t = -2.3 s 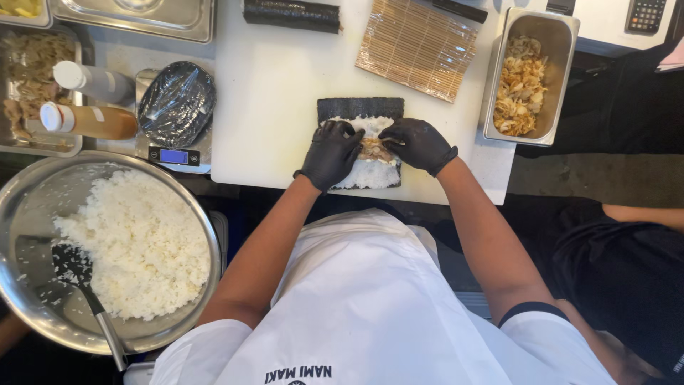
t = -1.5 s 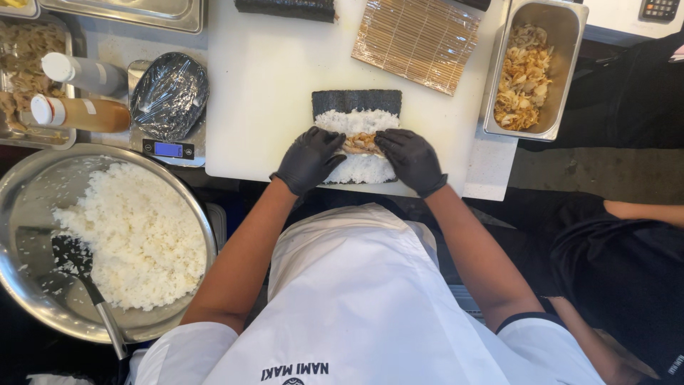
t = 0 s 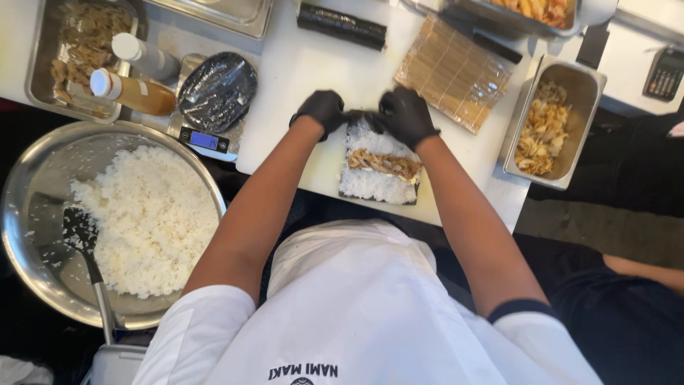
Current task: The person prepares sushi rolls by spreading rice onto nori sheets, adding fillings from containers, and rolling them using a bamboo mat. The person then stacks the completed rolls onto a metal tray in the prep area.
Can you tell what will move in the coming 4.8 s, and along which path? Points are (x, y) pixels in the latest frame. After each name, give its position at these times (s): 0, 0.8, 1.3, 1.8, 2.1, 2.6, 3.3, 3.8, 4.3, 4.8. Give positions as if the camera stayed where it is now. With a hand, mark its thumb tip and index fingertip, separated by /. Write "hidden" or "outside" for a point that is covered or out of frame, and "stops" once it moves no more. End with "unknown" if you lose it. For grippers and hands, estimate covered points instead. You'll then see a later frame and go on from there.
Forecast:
nori sushi roll with rice and filling: (381, 159) (385, 156) (383, 157) (380, 152) (375, 148) (372, 147) (371, 161) (373, 166) (381, 147) (382, 146)
left hand: (362, 120)/(337, 120) (379, 125)/(356, 94) (391, 121)/(364, 70) (396, 128)/(383, 55) (397, 115)/(381, 48) (393, 105)/(382, 52) (358, 75)/(356, 54) (359, 208)/(361, 200) (379, 164)/(384, 153) (390, 196)/(389, 157)
right hand: (369, 114)/(383, 110) (389, 128)/(403, 123) (393, 118)/(410, 114) (389, 129)/(404, 124) (397, 115)/(411, 113) (392, 123)/(412, 119) (433, 116)/(440, 125) (384, 217)/(382, 199) (395, 170)/(392, 159) (396, 156)/(393, 149)

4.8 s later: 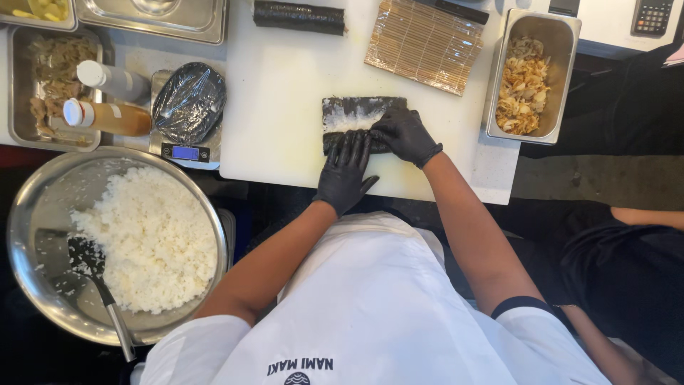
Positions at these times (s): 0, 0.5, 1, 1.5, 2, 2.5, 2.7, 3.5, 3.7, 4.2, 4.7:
plastic-wrapped bamboo mat: (423, 45) (423, 45) (423, 45) (423, 45) (423, 45) (423, 45) (423, 45) (423, 45) (423, 45) (418, 43) (374, 127)
left hand: (376, 176)/(367, 137) (386, 181)/(377, 132) (385, 171)/(372, 129) (373, 163)/(369, 125) (379, 166)/(362, 118) (382, 170)/(367, 112) (381, 167)/(362, 112) (379, 171)/(358, 117) (381, 172)/(357, 117) (351, 131)/(352, 98) (361, 154)/(349, 140)
right hand: (375, 135)/(372, 129) (388, 154)/(385, 136) (386, 155)/(385, 133) (369, 149)/(383, 128) (363, 146)/(379, 113) (364, 142)/(375, 116) (362, 135)/(372, 115) (362, 131)/(368, 123) (361, 145)/(370, 105) (436, 67)/(429, 61) (394, 165)/(382, 157)

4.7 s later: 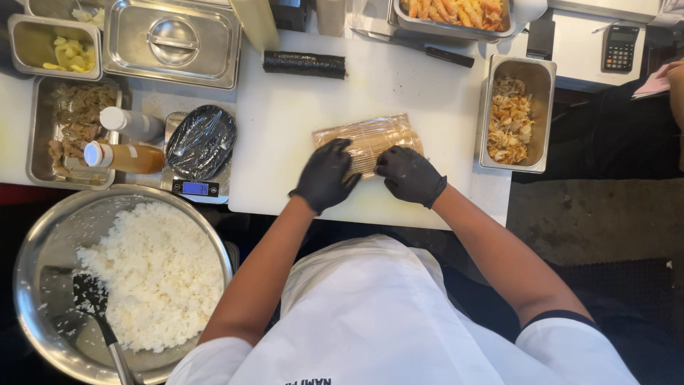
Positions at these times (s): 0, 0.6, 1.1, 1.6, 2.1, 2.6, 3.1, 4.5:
plastic-wrapped bamboo mat: (368, 147) (377, 145) (376, 150) (365, 171) (368, 166) (377, 173) (380, 175) (274, 203)
left hand: (356, 172)/(344, 158) (355, 169)/(357, 158) (356, 166)/(359, 157) (310, 176)/(306, 173) (299, 175)/(281, 170) (380, 191)/(367, 169) (385, 196)/(366, 171) (295, 200)/(277, 174)
right hand: (388, 183)/(376, 175) (391, 170)/(391, 160) (399, 164)/(394, 157) (408, 162)/(414, 162) (394, 167)/(395, 170) (395, 193)/(400, 174) (405, 186)/(407, 165) (360, 190)/(377, 166)

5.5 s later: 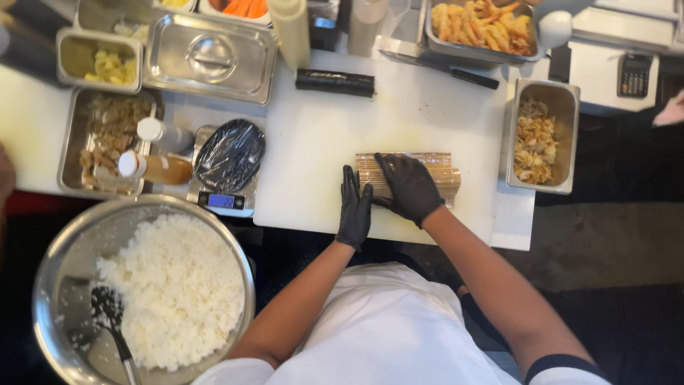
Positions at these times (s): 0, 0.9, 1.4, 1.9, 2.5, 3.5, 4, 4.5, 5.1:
nori sushi roll with rice and filling: (424, 180) (424, 180) (424, 180) (424, 180) (342, 144) (357, 142) stops
plastic-wrapped bamboo mat: (406, 176) (434, 180) (428, 182) (508, 153) (534, 249) (468, 166) (436, 188) (438, 184) (433, 158)
left hand: (370, 187)/(347, 167) (412, 195)/(400, 170) (417, 200)/(421, 189) (431, 160)/(413, 138) (370, 166)/(364, 139) (400, 137)/(390, 109) (418, 201)/(425, 194) (420, 199)/(427, 194) (377, 145)/(367, 150)
right hand: (374, 201)/(383, 158) (466, 196)/(476, 181) (446, 200)/(449, 185) (569, 164)/(582, 146) (599, 261)/(599, 254) (532, 173)/(534, 163) (459, 206)/(461, 201) (461, 206)/(460, 200) (489, 166)/(489, 178)

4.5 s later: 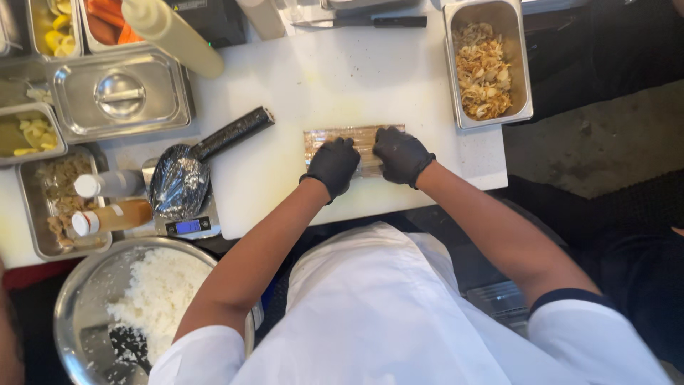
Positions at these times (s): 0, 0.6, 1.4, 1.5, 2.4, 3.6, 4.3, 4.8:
plastic-wrapped bamboo mat: (355, 150) (333, 127) (316, 181) (320, 178) (349, 160) (318, 194) (332, 229) (341, 232)
left hand: (340, 171)/(347, 164) (273, 130)/(265, 139) (356, 192)/(343, 171) (355, 189)/(346, 168) (292, 155)/(270, 129) (287, 213)/(268, 190) (297, 242)/(286, 219) (290, 239)/(293, 209)
right hand: (384, 166)/(382, 160) (391, 118)/(399, 129) (373, 194)/(374, 174) (384, 190)/(389, 169) (411, 145)/(409, 150) (299, 219)/(294, 189) (308, 246)/(310, 218) (309, 247)/(316, 226)

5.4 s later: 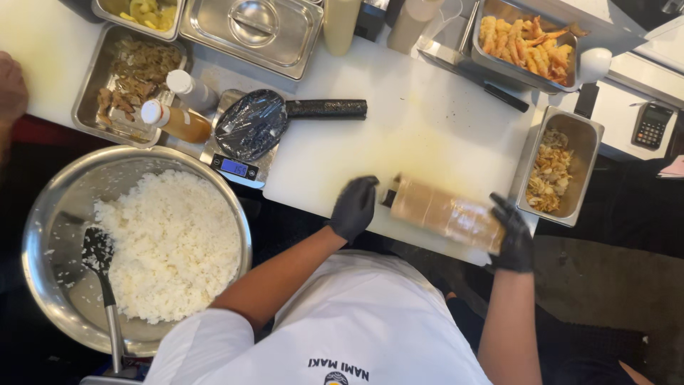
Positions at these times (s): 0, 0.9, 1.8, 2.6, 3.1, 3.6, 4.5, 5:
nori sushi roll with rice and filling: (326, 109) (326, 109) (367, 21) (371, 20) hidden hidden hidden hidden
black nori sushi roll: (411, 205) (315, 101) (359, 44) (366, 26) (366, 26) hidden hidden hidden
plastic-wrapped bamboo mat: (447, 216) (439, 149) (437, 144) (444, 92) (381, 119) hidden hidden hidden
left hand: (379, 197)/(381, 179) (319, 103)/(324, 94) (359, 59)/(368, 26) (392, 156)/(384, 114) (208, 315)/(196, 296) (187, 293)/(184, 277) (268, 294)/(265, 293) (264, 228)/(261, 210)
right hand: (502, 212)/(499, 195) (481, 166)/(481, 156) (466, 165)/(478, 150) (456, 129)/(459, 98) (391, 154)/(402, 136) (256, 252)/(255, 245) (310, 277)/(310, 272) (336, 312)/(336, 307)

